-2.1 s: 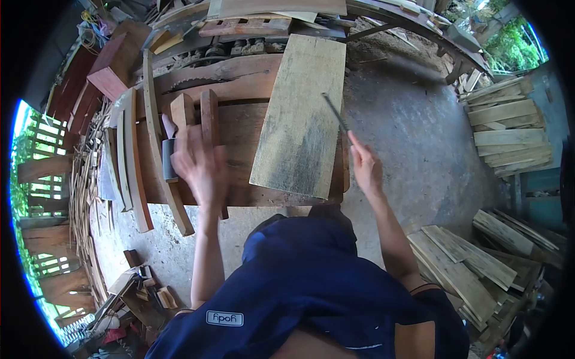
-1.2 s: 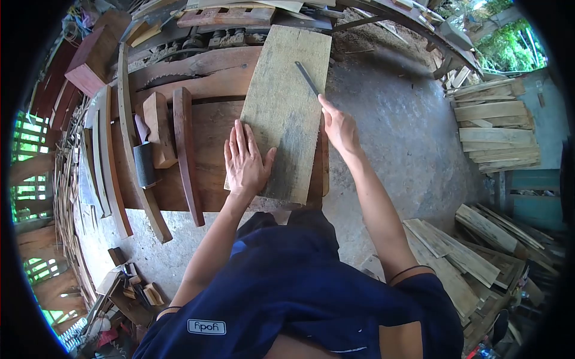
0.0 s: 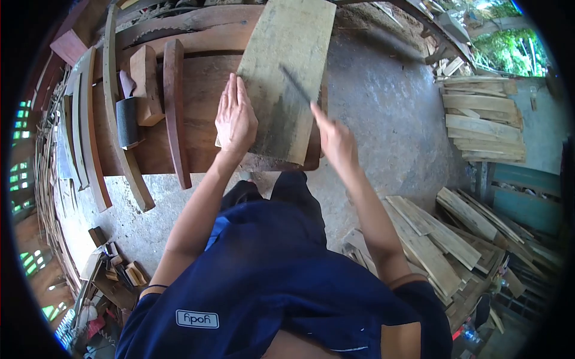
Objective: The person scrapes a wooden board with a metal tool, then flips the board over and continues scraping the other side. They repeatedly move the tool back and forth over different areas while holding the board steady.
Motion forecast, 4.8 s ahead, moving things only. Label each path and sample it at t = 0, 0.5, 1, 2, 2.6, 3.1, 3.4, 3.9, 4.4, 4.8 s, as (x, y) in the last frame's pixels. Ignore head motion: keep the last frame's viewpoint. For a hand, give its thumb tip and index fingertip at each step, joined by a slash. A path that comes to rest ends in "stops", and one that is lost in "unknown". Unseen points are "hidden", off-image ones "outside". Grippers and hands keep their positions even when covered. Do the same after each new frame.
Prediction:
long flat metal scraper blade: (305, 97) (306, 92) (310, 75) (294, 123) (293, 89) (285, 74) (276, 110) (265, 80) (260, 54) (264, 58)
left hand: (244, 100)/(237, 79) (248, 94)/(237, 74) (242, 116)/(223, 97) (266, 151)/(226, 117) (275, 153)/(240, 125) stops
right hand: (323, 126)/(315, 105) (320, 121)/(313, 101) (322, 101)/(317, 84) (314, 145)/(303, 128) (315, 112)/(303, 94) (304, 97)/(293, 81) (299, 127)/(287, 113) (287, 94)/(274, 80) (282, 72)/(270, 60) (285, 78)/(274, 65)

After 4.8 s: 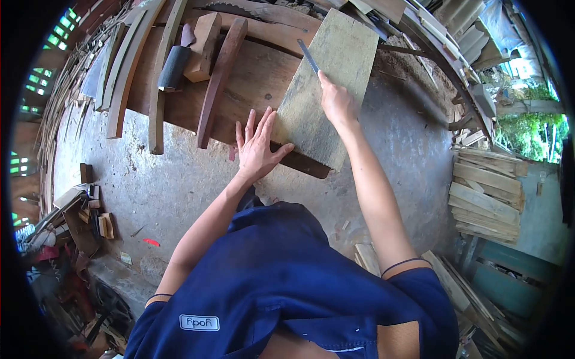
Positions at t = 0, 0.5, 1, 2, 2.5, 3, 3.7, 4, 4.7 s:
long flat metal scraper blade: (314, 66) (308, 97) (318, 108) (320, 134) (329, 116) (343, 99) (363, 79) (364, 67) (359, 81)
wide pale board with dark stain: (328, 83) (330, 85) (331, 87) (333, 83) (334, 79) (337, 77) (341, 75) stops
left hand: (289, 148)/(271, 114) (280, 145)/(270, 123) (280, 143)/(271, 121) (286, 139)/(270, 113) (306, 129)/(281, 89) unknown
right hand: (326, 89)/(321, 75) (319, 127)/(313, 107) (333, 135)/(326, 114) (335, 159)/(326, 140) (342, 144)/(336, 125) (351, 126)/(348, 106) (366, 108)/(366, 89) (371, 89)/(371, 72) (368, 105)/(365, 88)

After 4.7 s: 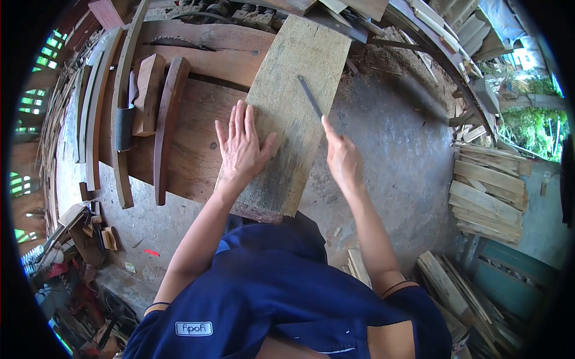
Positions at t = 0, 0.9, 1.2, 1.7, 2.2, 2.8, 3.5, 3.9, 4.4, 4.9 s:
long flat metal scraper blade: (318, 109) (328, 78) (330, 66) (329, 66) (324, 60) (331, 32) (311, 47) (301, 52) (284, 45) (282, 35)
wide pale board with dark stain: (289, 108) (290, 103) (292, 103) (292, 100) (292, 96) hidden hidden hidden hidden (290, 97)
right hand: (330, 138)/(325, 118) (338, 101)/(334, 83) (340, 92)/(336, 76) (340, 83)/(337, 67) (336, 85)/(332, 69) (342, 53)/(334, 37) (327, 71)/(317, 53) (319, 71)/(307, 54) (305, 64)/(290, 50) (300, 52)/(287, 38)

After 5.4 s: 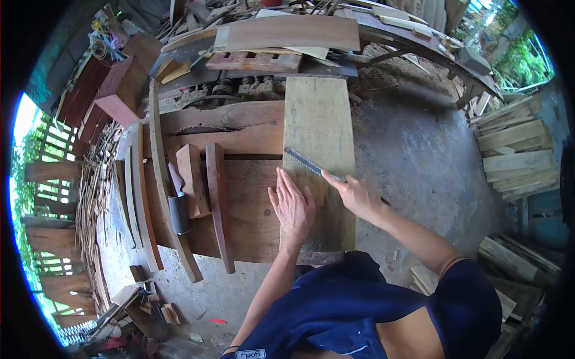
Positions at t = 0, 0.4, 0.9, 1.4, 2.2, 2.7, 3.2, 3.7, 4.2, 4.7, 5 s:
long flat metal scraper blade: (316, 169) (317, 143) (308, 162) (293, 179) (311, 153) (323, 185) (337, 187) (351, 162) (348, 131) (343, 100) (343, 117)
left hand: (306, 188)/(280, 170) (306, 189)/(281, 171) (306, 204)/(276, 185) (302, 205)/(272, 186) (300, 204)/(278, 187) (300, 205)/(279, 188) (301, 204)/(277, 185) (317, 170)/(295, 152) stops
right hand: (343, 185)/(323, 171) (338, 166)/(323, 150) (329, 179)/(313, 164) (320, 193)/(301, 179) (331, 175)/(319, 156) (346, 204)/(330, 189) (359, 202)/(346, 188) (365, 185)/(357, 165) (364, 153)/(354, 135) (354, 120)/(348, 106) (360, 135)/(349, 119)

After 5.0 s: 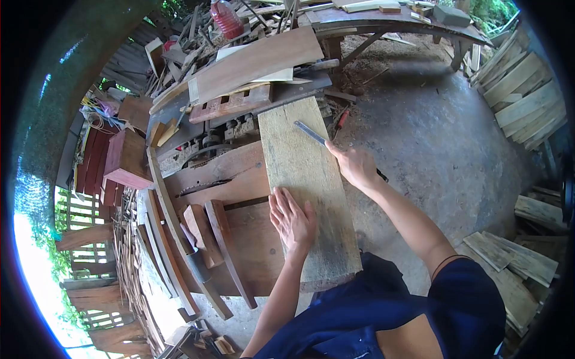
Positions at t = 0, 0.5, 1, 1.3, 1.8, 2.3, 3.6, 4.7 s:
long flat metal scraper blade: (321, 140) (312, 118) (308, 99) (310, 113) (306, 95) (308, 115) (300, 102) (285, 108)
right hand: (343, 152)/(327, 140) (334, 135)/(319, 122) (325, 112)/(313, 100) (326, 122)/(313, 109) (324, 108)/(311, 94) (329, 128)/(315, 116) (323, 114)/(306, 103) (307, 120)/(291, 110)

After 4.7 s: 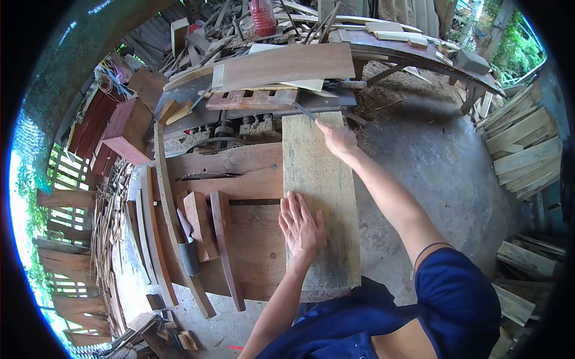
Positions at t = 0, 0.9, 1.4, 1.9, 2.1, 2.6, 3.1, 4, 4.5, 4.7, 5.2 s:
long flat metal scraper blade: (313, 117) (314, 116) (325, 125) (333, 118) (333, 107) (349, 126) (344, 157) (344, 266) (334, 237) (335, 234) (329, 212)
wide pale board with dark stain: (320, 193) (320, 193) (319, 193) (319, 193) (320, 193) (321, 194) (321, 216) (316, 238) (318, 232) (318, 230) (315, 217)
left hand: (319, 214)/(295, 197) (319, 212)/(295, 194) (317, 213)/(293, 196) (318, 213)/(295, 194) (320, 214)/(296, 196) (319, 213)/(295, 195) (321, 226)/(296, 208) (315, 262)/(315, 245) (310, 239)/(303, 218) (315, 243)/(306, 220) (305, 221)/(277, 205)
right hand: (331, 133)/(317, 120) (331, 131)/(319, 117) (341, 141)/(327, 127) (348, 133)/(338, 121) (346, 120)/(339, 110) (350, 135)/(352, 126) (340, 171)/(348, 161) (350, 273)/(349, 261) (351, 252)/(344, 240) (355, 247)/(346, 236) (347, 227)/(340, 215)

